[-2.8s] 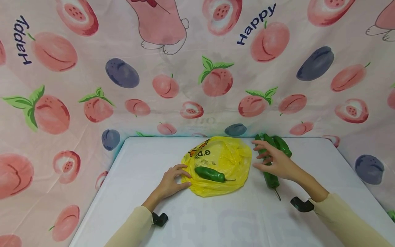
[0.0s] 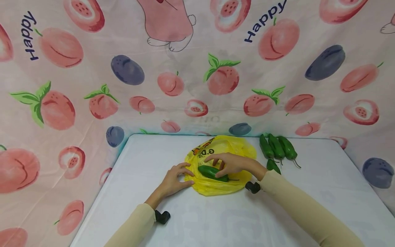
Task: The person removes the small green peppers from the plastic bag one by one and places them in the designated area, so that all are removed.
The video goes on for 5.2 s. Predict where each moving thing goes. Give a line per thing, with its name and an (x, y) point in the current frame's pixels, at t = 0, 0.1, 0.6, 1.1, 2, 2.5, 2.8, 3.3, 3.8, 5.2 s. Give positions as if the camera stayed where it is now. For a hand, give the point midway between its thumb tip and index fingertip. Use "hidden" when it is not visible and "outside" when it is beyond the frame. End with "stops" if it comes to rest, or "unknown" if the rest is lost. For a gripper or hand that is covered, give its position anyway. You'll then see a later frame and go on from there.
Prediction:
small green pepper: (213, 173) (213, 173) (213, 173) (213, 172) (213, 172) (213, 171) (214, 169) (217, 166) (221, 165) (254, 165)
right hand: (211, 169) (211, 170) (211, 172) (211, 172) (211, 172) (212, 170) (213, 168) (216, 165) (219, 164) (254, 165)

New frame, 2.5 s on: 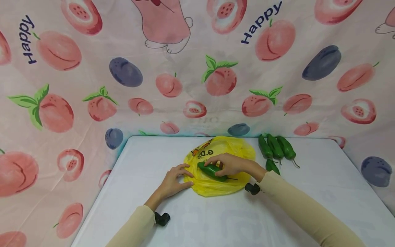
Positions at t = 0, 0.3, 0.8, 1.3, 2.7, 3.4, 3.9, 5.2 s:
small green pepper: (212, 172) (213, 170) (216, 167) (220, 165) (253, 165) (276, 171) (289, 172) (295, 177)
right hand: (211, 171) (212, 169) (214, 166) (218, 164) (252, 165) (273, 167) (287, 171) (294, 173)

